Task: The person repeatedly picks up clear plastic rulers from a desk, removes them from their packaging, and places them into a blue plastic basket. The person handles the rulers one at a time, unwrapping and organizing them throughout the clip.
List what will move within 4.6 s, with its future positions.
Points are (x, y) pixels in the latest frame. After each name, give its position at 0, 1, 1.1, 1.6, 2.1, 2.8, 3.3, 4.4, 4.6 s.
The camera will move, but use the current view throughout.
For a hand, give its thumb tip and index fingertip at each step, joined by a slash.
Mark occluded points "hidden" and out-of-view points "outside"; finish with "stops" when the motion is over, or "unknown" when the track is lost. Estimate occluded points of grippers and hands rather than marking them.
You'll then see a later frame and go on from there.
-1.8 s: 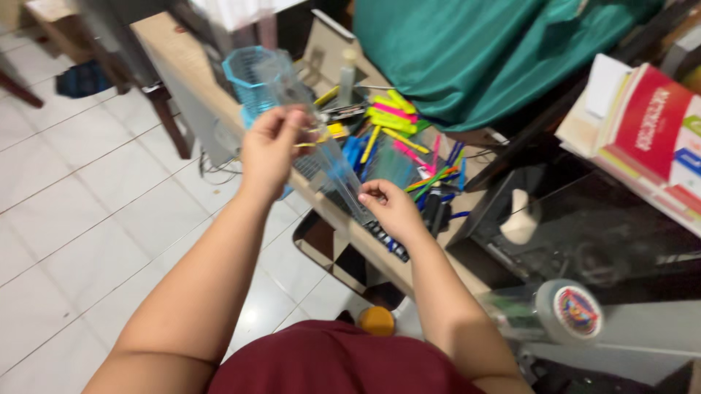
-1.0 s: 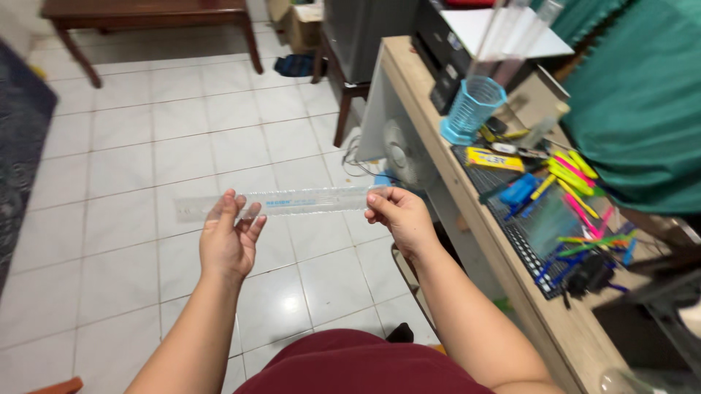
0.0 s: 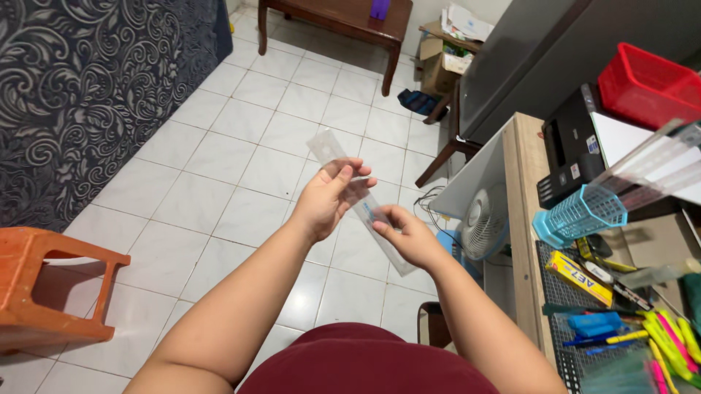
clear plastic ruler in sleeve: (360, 201) (298, 225) (291, 232) (240, 244) (161, 237) (92, 215) (155, 125) (240, 65) (239, 59)
left hand: (347, 166)/(358, 163) (320, 209)/(323, 212) (310, 217)/(315, 214) (261, 234)/(259, 235) (187, 217)/(182, 220) (132, 195)/(119, 187) (183, 112)/(170, 112) (276, 71)/(286, 51) (272, 67)/(283, 48)
right hand: (376, 225)/(374, 215) (347, 179)/(340, 177) (335, 181)/(330, 181) (276, 198)/(279, 202) (205, 183)/(208, 184) (169, 149)/(172, 152) (227, 73)/(228, 77) (294, 63)/(297, 71) (309, 60)/(308, 68)

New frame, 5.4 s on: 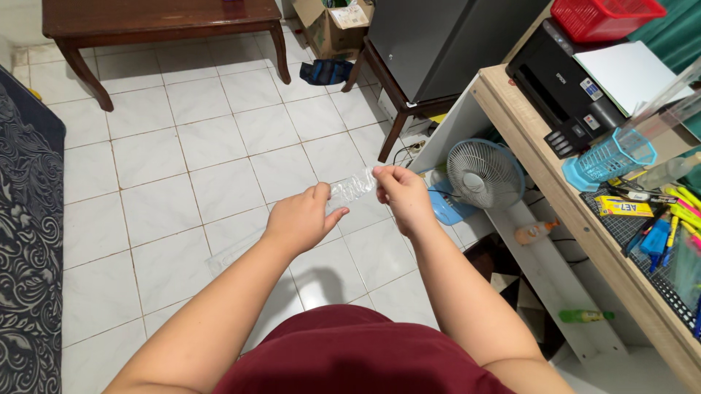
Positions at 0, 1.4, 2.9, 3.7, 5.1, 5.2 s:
clear plastic ruler in sleeve: (296, 219) (345, 183) (383, 224) (456, 245) (537, 164) (541, 163)
left hand: (346, 212)/(324, 196) (336, 196)/(345, 192) (389, 226)/(400, 228) (475, 254)/(478, 258) (535, 163)/(532, 146) (536, 157)/(534, 140)
right hand: (377, 169)/(374, 179) (403, 166)/(404, 167) (457, 203)/(504, 176) (543, 230)/(538, 230) (558, 179)/(585, 153) (592, 174)/(622, 164)

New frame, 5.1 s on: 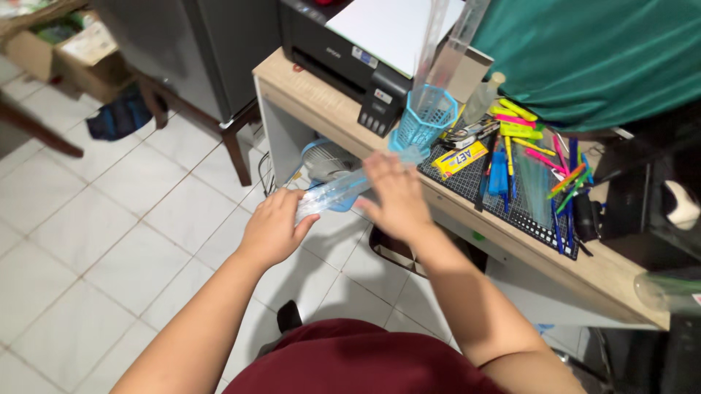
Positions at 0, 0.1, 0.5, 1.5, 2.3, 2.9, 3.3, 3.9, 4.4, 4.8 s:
clear plastic ruler in sleeve: (334, 195) (339, 186) (386, 160) (573, 44) (481, 67) (479, 69) (483, 65) (477, 59) stops
left hand: (316, 219)/(304, 196) (314, 209)/(303, 186) (345, 181)/(337, 165) (403, 140)/(403, 138) (412, 109)/(400, 120) (409, 110)/(399, 120) (407, 110)/(399, 119) (394, 121)/(396, 132) (459, 159)/(459, 163) (492, 158)/(486, 165)
right hand: (360, 205)/(370, 162) (391, 178)/(414, 147) (445, 146)/(464, 135) (545, 55)/(541, 59) (461, 87)/(469, 87) (449, 100)/(462, 101) (451, 106)/(469, 104) (536, 137)/(538, 126) (538, 191)/(548, 174) (534, 187)/(550, 169)

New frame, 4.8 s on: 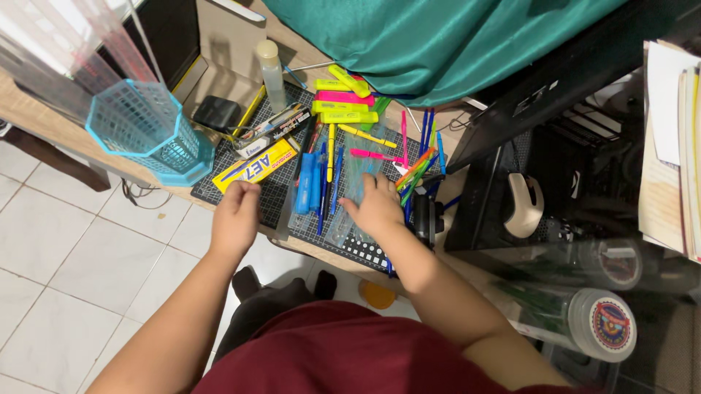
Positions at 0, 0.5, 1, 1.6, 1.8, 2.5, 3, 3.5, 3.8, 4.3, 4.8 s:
clear plastic ruler in sleeve: (359, 188) (354, 191) (377, 165) (361, 126) (359, 137) (295, 181) (130, 350) outside outside hidden hidden
left hand: (256, 188)/(258, 195) (285, 185)/(283, 192) (313, 186)/(309, 157) (326, 176)/(331, 179) (318, 180)/(320, 178) (232, 243)/(232, 236) outside/(26, 379) outside outside unknown
right hand: (342, 203)/(364, 173) (353, 191)/(365, 177) (391, 143)/(374, 151) (367, 136)/(361, 128) (367, 130)/(363, 133) (354, 123)/(352, 120) (262, 233)/(268, 229) outside outside outside unknown

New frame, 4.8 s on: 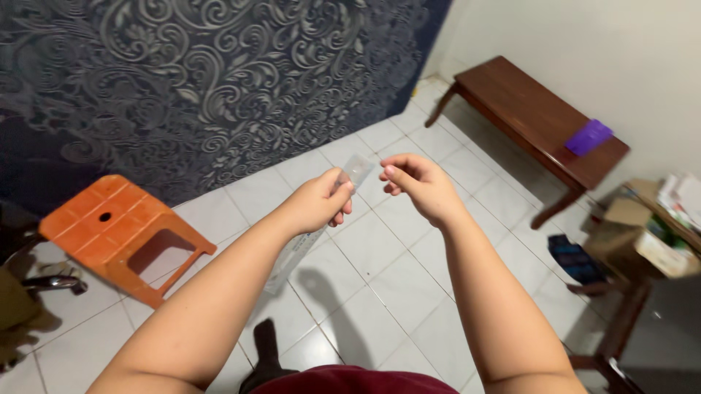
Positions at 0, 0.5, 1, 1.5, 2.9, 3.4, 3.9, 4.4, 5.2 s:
clear plastic ruler in sleeve: (318, 224) (272, 175) (338, 117) (419, 88) (448, 158) (400, 166) (375, 187) (360, 199) (326, 245)
left hand: (351, 188)/(351, 194) (293, 163)/(292, 173) (319, 123)/(318, 132) (408, 96)/(419, 76) (437, 151)/(454, 155) (393, 152)/(403, 167) (368, 175)/(372, 187) (352, 188)/(354, 198) (324, 227)/(328, 239)
right hand: (388, 170)/(381, 166) (335, 126)/(334, 134) (418, 83)/(414, 91) (499, 81)/(493, 88) (440, 168)/(471, 183) (383, 199)/(392, 210) (371, 222)/(375, 245) (349, 247)/(371, 285) (275, 393)/outside

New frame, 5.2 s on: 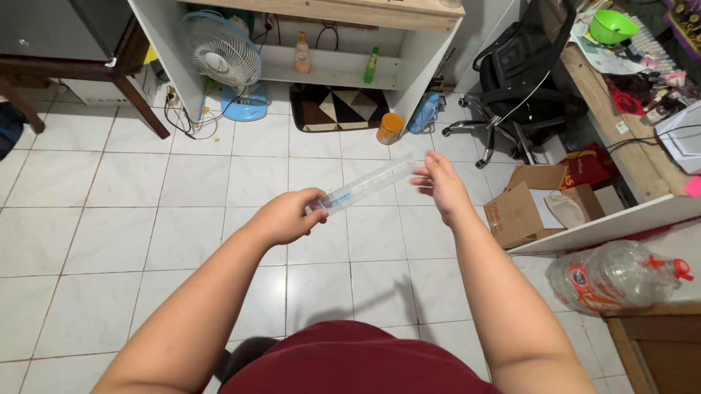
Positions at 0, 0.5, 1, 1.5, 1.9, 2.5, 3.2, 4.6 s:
clear plastic ruler in sleeve: (337, 199) (329, 155) (285, 61) (272, 28) outside outside outside outside
left hand: (326, 214)/(327, 209) (318, 163)/(324, 164) (277, 79)/(269, 54) (268, 43)/(261, 20) outside outside outside outside
right hand: (429, 158)/(427, 151) (397, 111)/(397, 113) outside outside outside outside outside outside

